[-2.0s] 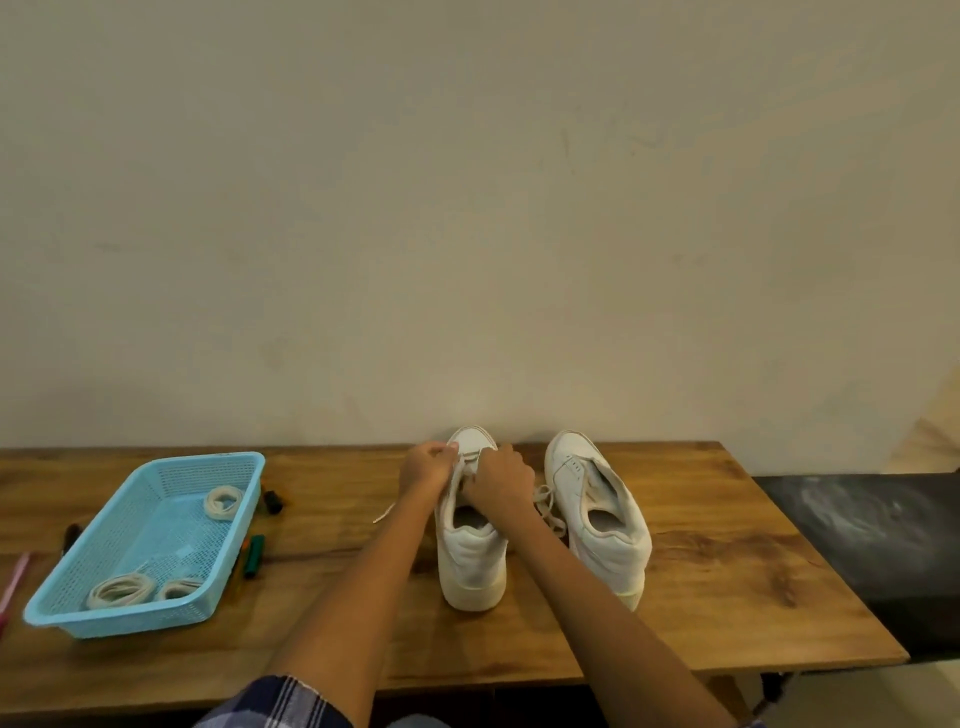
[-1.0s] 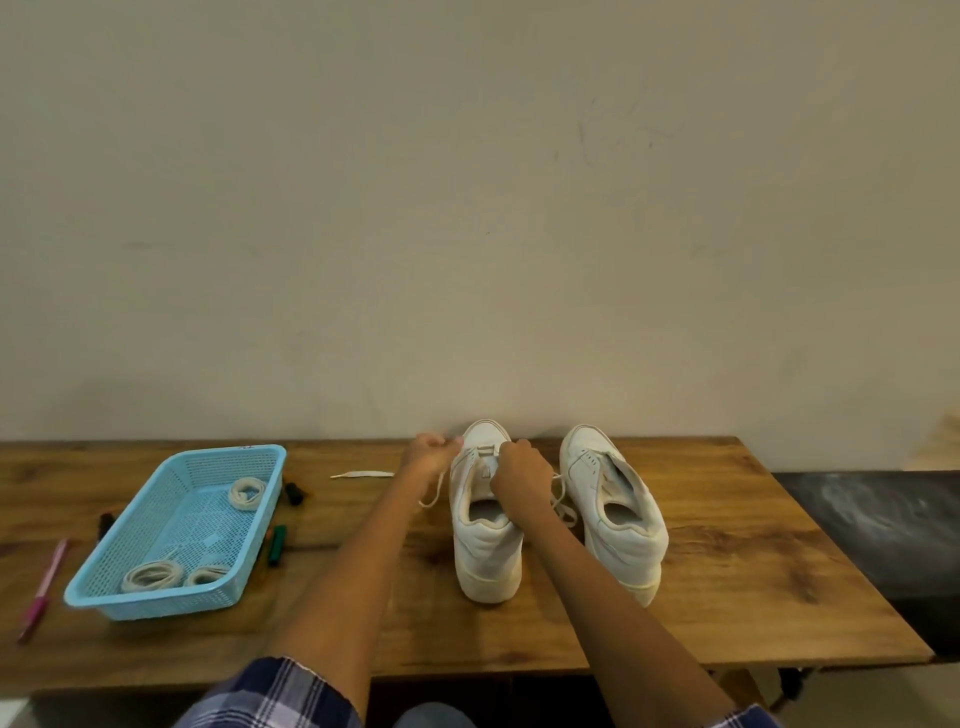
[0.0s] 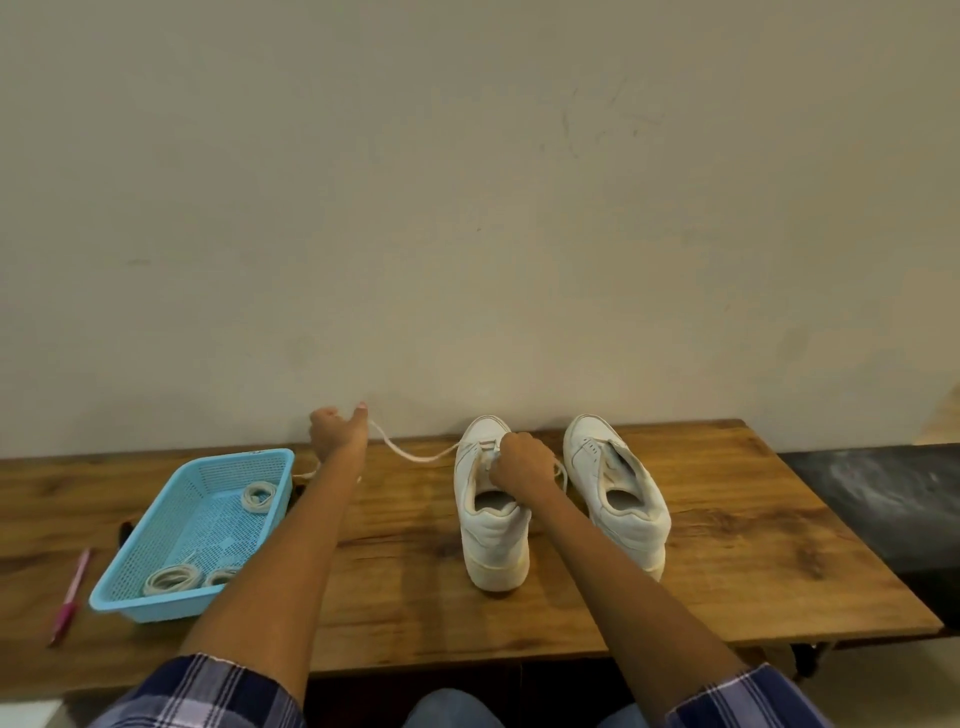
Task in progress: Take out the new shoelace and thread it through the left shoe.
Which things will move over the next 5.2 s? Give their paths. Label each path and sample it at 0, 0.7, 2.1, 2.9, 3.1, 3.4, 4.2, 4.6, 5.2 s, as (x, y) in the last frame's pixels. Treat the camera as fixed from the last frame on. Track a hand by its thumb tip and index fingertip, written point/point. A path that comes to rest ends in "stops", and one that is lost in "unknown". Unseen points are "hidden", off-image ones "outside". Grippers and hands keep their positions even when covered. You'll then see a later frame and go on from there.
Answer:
white shoelace: (420, 456) (451, 465) (511, 222) (522, 197) (520, 202) (528, 187) (563, 485) (529, 473) (407, 506)
left hand: (355, 408)/(338, 413) (402, 426)/(413, 436) outside outside outside outside outside (443, 359)/(441, 364) (488, 448)/(468, 458)
right hand: (495, 455)/(505, 462) (540, 479)/(544, 479) outside outside outside outside outside (517, 403)/(517, 413) (481, 453)/(503, 462)

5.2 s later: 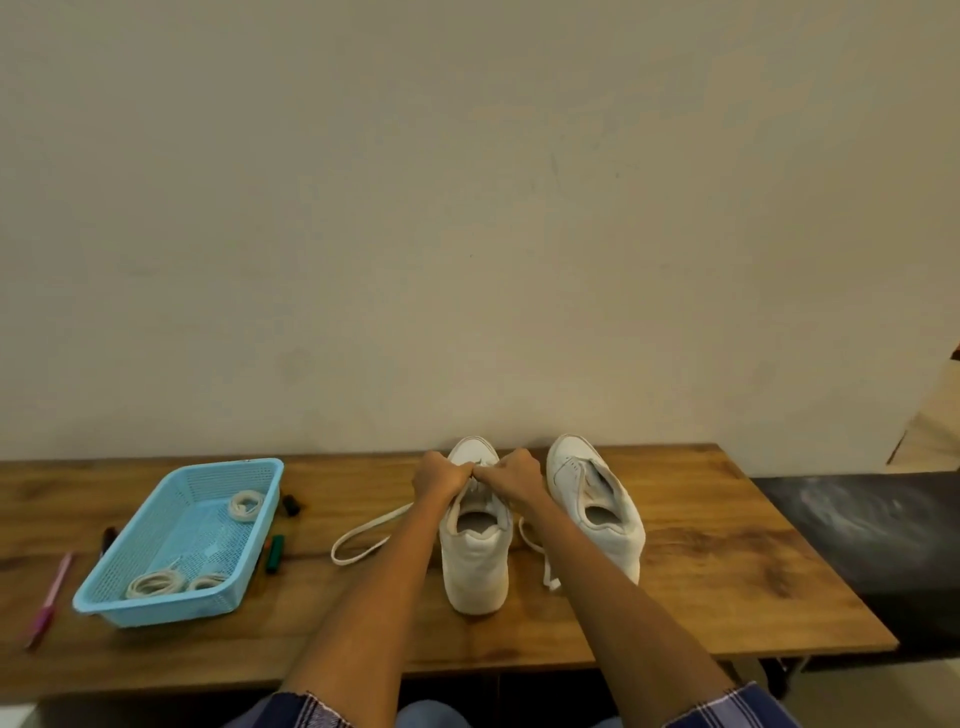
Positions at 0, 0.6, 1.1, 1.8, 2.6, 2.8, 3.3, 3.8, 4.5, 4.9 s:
white sneaker: (475, 530) (477, 528) (475, 528) (467, 545) (467, 545) (467, 545) (467, 545) (467, 545) (473, 535) (439, 539)
white shoelace: (393, 518) (393, 524) (394, 523) (498, 374) (501, 211) (502, 212) (506, 234) (467, 485) (402, 514) (510, 519)
left hand: (474, 463)/(454, 473) (454, 462)/(454, 475) (456, 463)/(447, 474) (465, 193)/(473, 202) outside outside outside (336, 158)/(356, 176) (487, 467)/(473, 467) (433, 458)/(431, 459)
right hand: (467, 468)/(488, 477) (500, 464)/(498, 469) (501, 467)/(502, 473) (490, 210)/(491, 191) outside outside outside (571, 261)/(555, 243) (504, 471)/(499, 478) (462, 473)/(454, 474)

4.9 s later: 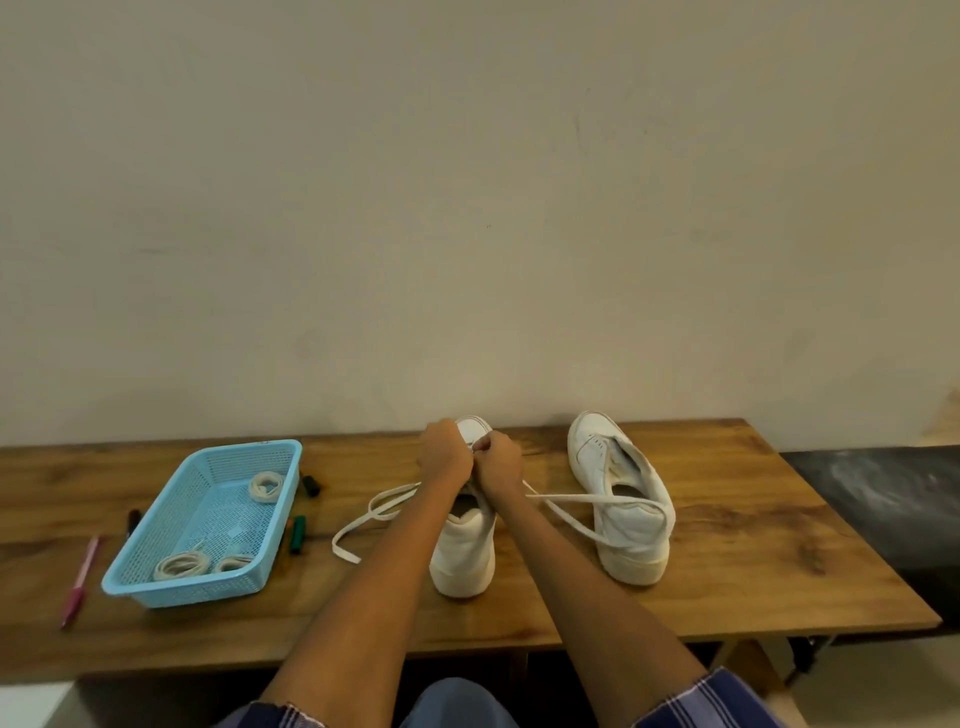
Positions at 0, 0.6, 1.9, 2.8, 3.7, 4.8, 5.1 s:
white sneaker: (465, 521) (430, 518) (455, 518) stops
white shoelace: (533, 498) (496, 504) (379, 504) (377, 499) (375, 514) (363, 516) (357, 517)
left hand: (454, 438)/(451, 438) (432, 447)/(421, 444) (444, 451)/(448, 457) (442, 443)/(447, 454) (432, 451)/(423, 474) (422, 447)/(420, 474) (416, 447)/(426, 473)
right hand: (483, 453)/(475, 453) (478, 445)/(472, 442) (470, 449)/(463, 450) (459, 450)/(453, 443) (454, 473)/(477, 471) stops

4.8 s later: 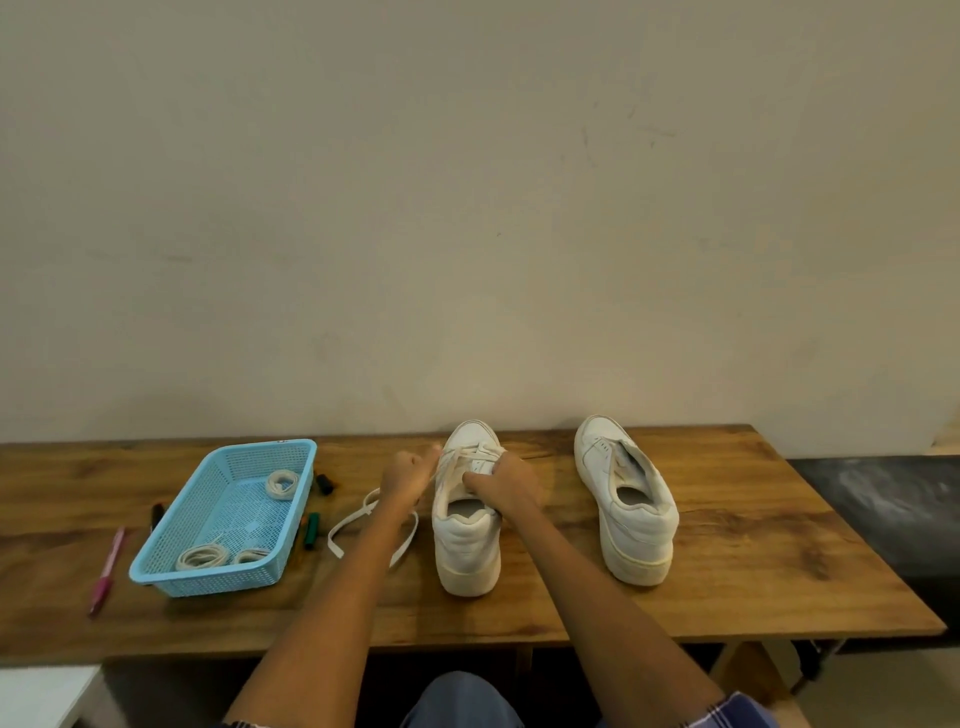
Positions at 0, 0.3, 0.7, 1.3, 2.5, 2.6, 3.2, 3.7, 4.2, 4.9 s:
white shoelace: (375, 513) (369, 514) (372, 510) (371, 511) (409, 533) (411, 519) (417, 461) (449, 367) (482, 408) (448, 400)
left hand: (432, 448)/(430, 474) (426, 448)/(436, 474) (437, 438)/(428, 458) (432, 478)/(422, 492) (435, 438)/(429, 426) (427, 424)/(424, 444) (413, 364)/(405, 337) (373, 395)/(364, 378) (494, 432)/(447, 402) (346, 480)/(339, 471)
right hand: (462, 475)/(488, 472) (463, 476)/(487, 477) (465, 475)/(488, 474) (470, 471)/(495, 470) (465, 478)/(488, 473) (466, 479)/(486, 477) (400, 434)/(410, 402) (484, 304)/(480, 304) (478, 332)/(472, 323) (534, 302)/(536, 293)

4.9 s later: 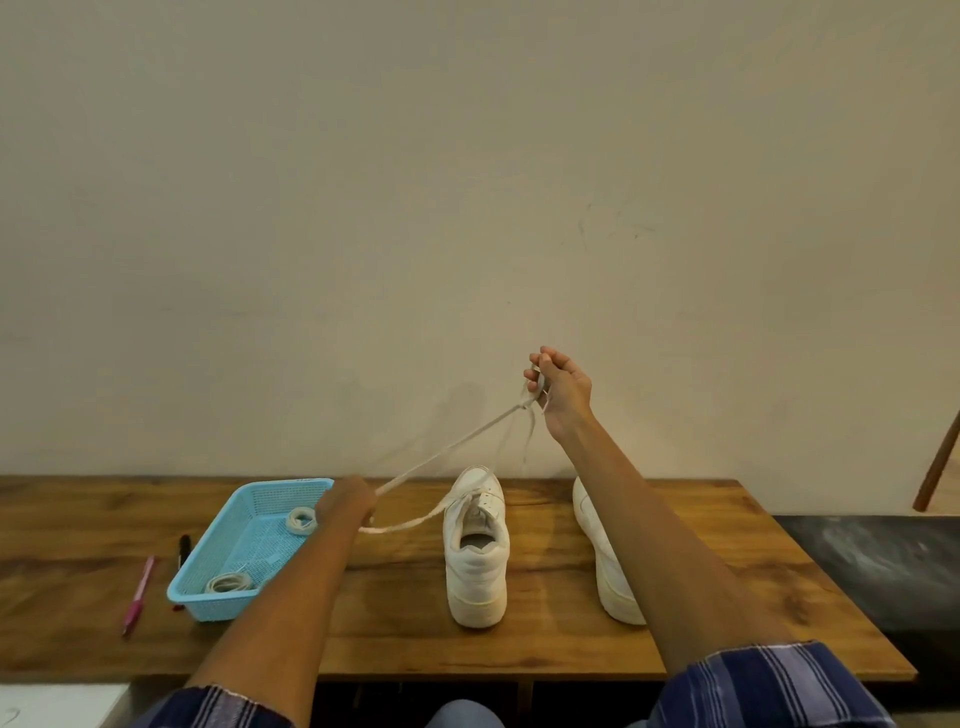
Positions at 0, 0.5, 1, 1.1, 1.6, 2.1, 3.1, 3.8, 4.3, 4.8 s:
white shoelace: (462, 443) (476, 483) (442, 496) (454, 497) (443, 504) (427, 529) (408, 552) stops
left hand: (366, 514)/(359, 506) (494, 453)/(495, 449) (380, 505)/(379, 495) (374, 530)/(370, 516) (433, 405)/(448, 417) (421, 410)/(419, 378) (467, 482)/(478, 476) (471, 490)/(478, 492) (469, 485)/(469, 487) (469, 488)/(470, 488)
right hand: (539, 360)/(540, 353) (492, 384)/(488, 376) (504, 386)/(499, 379) (502, 378)/(496, 371) (486, 406)/(489, 410) (497, 403)/(488, 413) (491, 492)/(490, 500) (505, 489)/(500, 487) stops

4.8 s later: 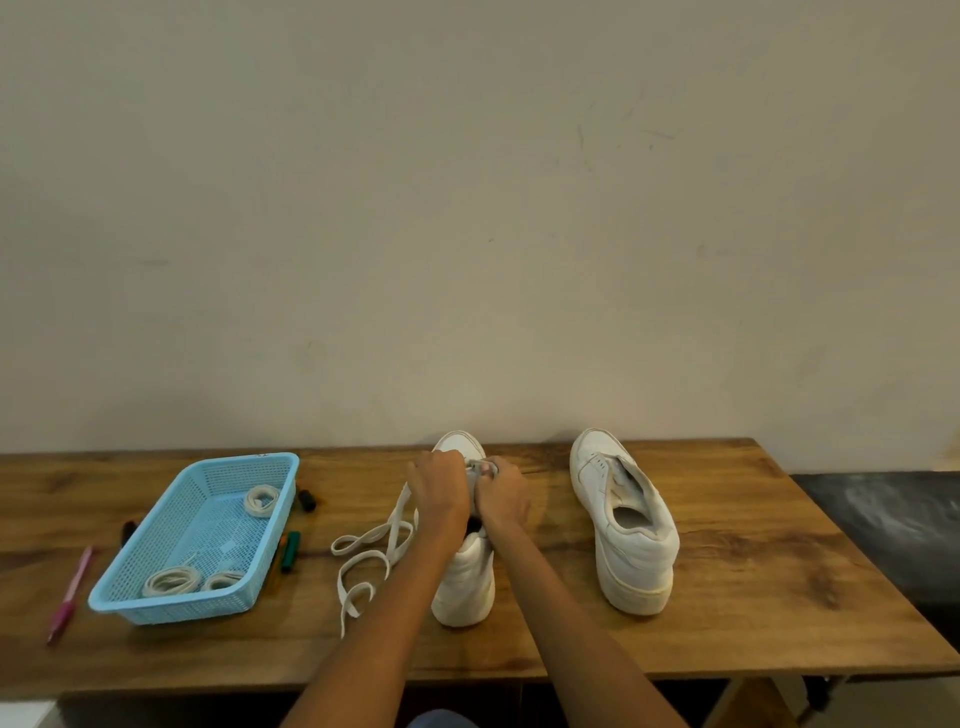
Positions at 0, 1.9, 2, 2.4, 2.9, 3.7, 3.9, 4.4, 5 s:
white shoelace: (378, 543) (380, 535) (378, 537) (507, 445) (510, 450) (472, 473) (471, 474) (509, 481) (502, 475)
right hand: (488, 462)/(485, 458) (500, 404)/(493, 438) (471, 455)/(496, 474) (624, 353)/(631, 355) (586, 412)/(577, 415) (486, 466)/(490, 477) (490, 471)/(493, 481) (526, 483)/(529, 496) (504, 398)/(481, 395)

